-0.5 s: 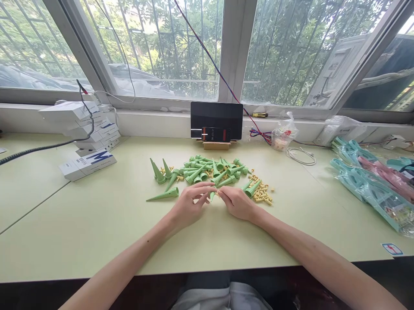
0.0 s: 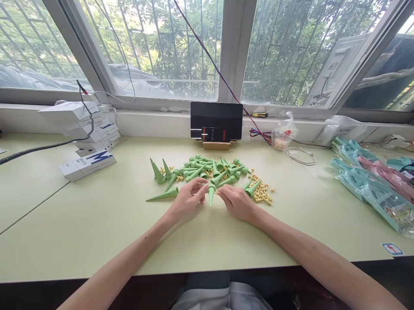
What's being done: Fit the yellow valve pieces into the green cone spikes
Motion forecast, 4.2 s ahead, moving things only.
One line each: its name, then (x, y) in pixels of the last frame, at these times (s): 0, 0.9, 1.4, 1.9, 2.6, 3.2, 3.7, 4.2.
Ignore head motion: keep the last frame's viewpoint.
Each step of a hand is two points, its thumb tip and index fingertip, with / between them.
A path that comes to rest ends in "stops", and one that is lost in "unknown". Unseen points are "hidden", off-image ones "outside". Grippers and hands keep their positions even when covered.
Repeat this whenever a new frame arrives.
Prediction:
green cone spike: (211, 195) (210, 203) (210, 202) (210, 202) (208, 203) (208, 204) (208, 203) (210, 201)
left hand: (210, 186)/(210, 186) (211, 195)/(213, 189) (212, 195)/(214, 188) (214, 195)/(215, 186) stops

